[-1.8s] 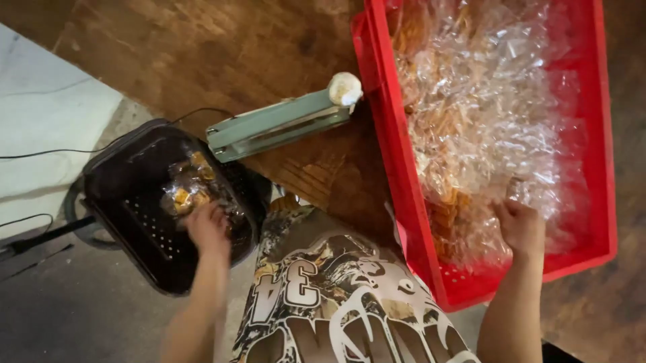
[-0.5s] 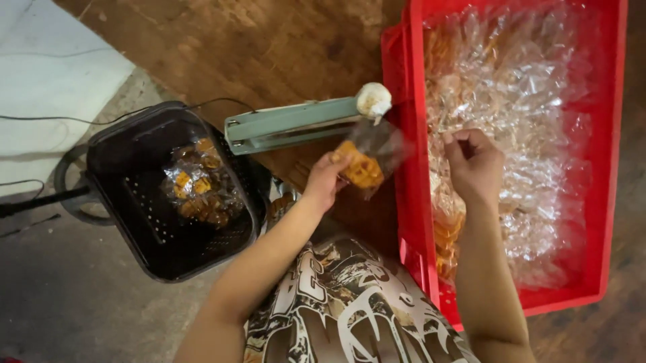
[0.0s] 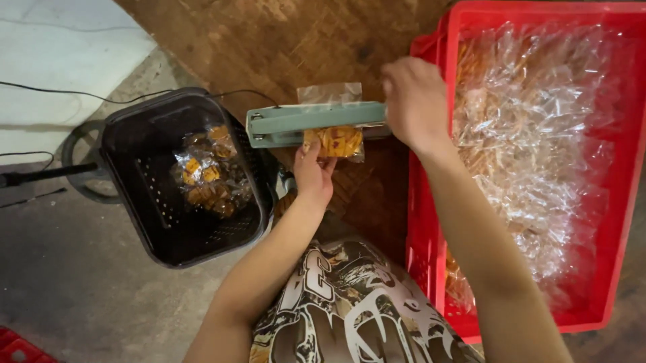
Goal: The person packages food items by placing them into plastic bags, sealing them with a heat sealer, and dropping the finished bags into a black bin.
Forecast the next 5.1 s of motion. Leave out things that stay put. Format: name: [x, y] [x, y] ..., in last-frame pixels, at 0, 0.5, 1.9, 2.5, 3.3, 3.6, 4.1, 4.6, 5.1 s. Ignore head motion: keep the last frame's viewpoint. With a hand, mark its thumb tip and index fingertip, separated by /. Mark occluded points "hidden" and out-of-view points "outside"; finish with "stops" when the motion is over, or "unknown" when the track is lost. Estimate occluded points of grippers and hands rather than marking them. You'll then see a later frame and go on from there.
clear bag of orange snacks: [332, 129] [334, 138] [372, 175] [205, 171] stops
clear bag of orange snacks: hidden hidden hidden hidden [462, 232] [405, 200] [374, 160] [337, 131] [339, 133]
left hand: [314, 143]/[312, 139] [317, 143]/[316, 145] [366, 185]/[354, 172] [220, 185]/[214, 185] [398, 214]/[406, 191] [396, 201]/[397, 188] [366, 159]/[365, 160] [328, 138]/[335, 139] [331, 144]/[335, 143]
right hand: [391, 84]/[386, 72] [375, 69]/[379, 58] [544, 207]/[565, 206] [511, 243]/[517, 250] [508, 251]/[498, 251] [434, 193]/[440, 184] [443, 112]/[449, 111] [384, 78]/[381, 65] [375, 74]/[375, 56]

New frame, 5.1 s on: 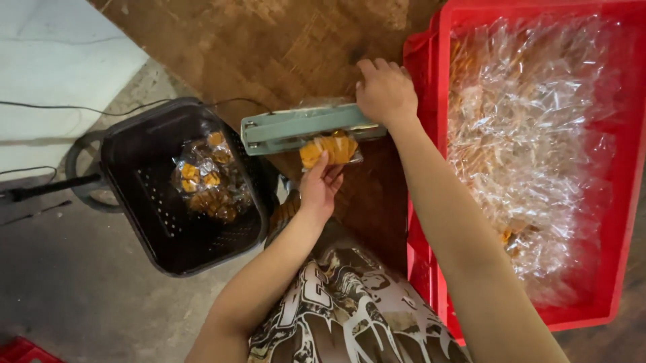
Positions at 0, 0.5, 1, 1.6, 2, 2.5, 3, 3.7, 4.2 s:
clear bag of orange snacks: [329, 145] [327, 146] [330, 145] [352, 181] [197, 194] [195, 186] stops
clear bag of orange snacks: hidden hidden hidden hidden hidden [528, 247] [403, 201] [332, 144] [334, 144]
left hand: [323, 154]/[327, 152] [324, 155]/[325, 155] [332, 152]/[329, 152] [352, 190]/[347, 188] [208, 201]/[214, 198] [364, 195]/[370, 187] [390, 205]/[397, 194] [320, 155]/[321, 150] [323, 154]/[324, 152]
right hand: [363, 83]/[363, 64] [364, 85]/[365, 68] [362, 87]/[365, 74] [509, 243]/[531, 227] [516, 256]/[529, 260] [565, 270]/[564, 271] [439, 187]/[444, 186] [382, 94]/[378, 91] [363, 83]/[372, 67]

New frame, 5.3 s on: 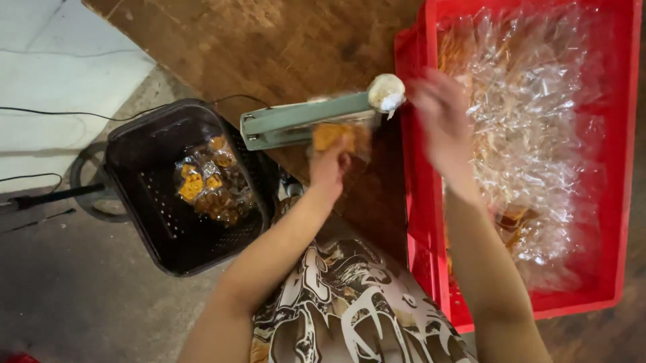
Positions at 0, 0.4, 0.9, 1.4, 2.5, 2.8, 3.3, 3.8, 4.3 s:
clear bag of orange snacks: [340, 136] [370, 167] [208, 180] [199, 177] stops
clear bag of orange snacks: hidden hidden hidden [499, 199] [347, 138] [342, 136] [330, 130] stops
left hand: [343, 138]/[339, 140] [368, 180]/[365, 169] [213, 193]/[206, 188] [368, 187]/[374, 171] [343, 148]/[339, 142] [333, 142]/[335, 137] [316, 138]/[325, 136] [321, 141]/[328, 139] [323, 141]/[327, 139]
right hand: [423, 105]/[432, 79] [524, 236]/[548, 238] [539, 238]/[543, 243] [554, 223]/[544, 218] [444, 116]/[447, 94] [385, 88]/[386, 73] [369, 80]/[377, 69] [358, 74]/[362, 64] [358, 73]/[366, 61]

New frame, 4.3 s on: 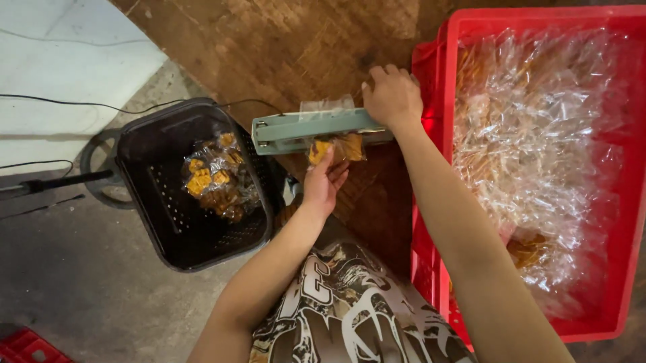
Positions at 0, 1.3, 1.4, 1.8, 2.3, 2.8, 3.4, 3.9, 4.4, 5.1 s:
clear bag of orange snacks: [335, 142] [236, 176] [206, 181] stops
clear bag of orange snacks: hidden [533, 253] [531, 256] [541, 253] [427, 195] [394, 200] [332, 140] [332, 145] [333, 144] [362, 161]
left hand: [328, 152]/[332, 149] [243, 197]/[237, 183] [211, 199]/[204, 190] [270, 212]/[270, 181] [395, 211]/[402, 191] [381, 202]/[384, 192] [322, 152]/[322, 148] [322, 153]/[321, 149] [323, 153]/[323, 151] [361, 165]/[349, 151]
right hand: [366, 85]/[374, 73] [559, 277]/[568, 280] [554, 274]/[565, 280] [585, 272]/[591, 274] [482, 232]/[474, 226] [425, 169]/[433, 173] [404, 103]/[403, 94] [369, 83]/[374, 72] [367, 82]/[372, 74] [444, 145]/[457, 131]

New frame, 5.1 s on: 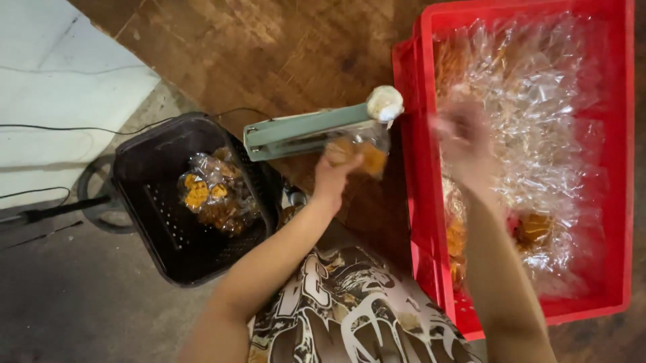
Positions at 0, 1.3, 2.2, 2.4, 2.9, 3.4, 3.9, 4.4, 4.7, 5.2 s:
clear bag of orange snacks: [359, 153] [208, 184] [208, 184] [208, 184] [208, 184] [208, 184] [208, 184] [208, 184] [208, 184] hidden
clear bag of orange snacks: hidden [554, 231] [384, 185] [363, 161] [330, 142] [328, 142] [330, 141] [355, 145] [362, 175] [214, 188]
left hand: [358, 156]/[346, 143] [286, 177]/[287, 172] [375, 187]/[376, 173] [354, 162]/[350, 151] [322, 149]/[316, 143] [322, 150]/[320, 149] [330, 147]/[323, 145] [357, 153]/[345, 144] [362, 182]/[352, 164] [222, 197]/[222, 204]
right hand: [437, 130]/[449, 115] [582, 232]/[586, 238] [419, 180]/[423, 139] [466, 135]/[471, 100] [375, 92]/[364, 74] [359, 78]/[363, 60] [362, 77]/[364, 65] [493, 111]/[486, 93] [539, 221]/[565, 215] [537, 229]/[558, 231]

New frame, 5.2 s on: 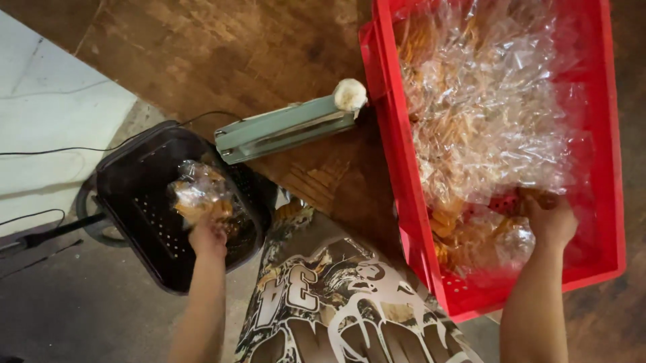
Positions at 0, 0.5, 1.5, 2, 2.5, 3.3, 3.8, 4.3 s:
green heat sealer arm with white knob: [289, 120] [289, 120] [289, 120] [289, 120] [275, 118] [278, 119] [279, 116] [287, 119]
clear bag of orange snacks: hidden [538, 196] [394, 177] [362, 162] [293, 134] [296, 135] [297, 129] [299, 136]
left hand: [208, 205]/[209, 212] [237, 177]/[237, 178] [373, 187]/[382, 158] [349, 168]/[345, 160] [288, 142]/[283, 142] [291, 147]/[295, 147] [298, 145]/[294, 144] [293, 143]/[292, 144]
right hand: [528, 198]/[551, 197] [560, 195]/[601, 214] [450, 191]/[443, 180] [415, 104]/[416, 103] [318, 65]/[317, 48] [316, 66]/[327, 50] [318, 68]/[330, 55] [389, 89]/[395, 68]

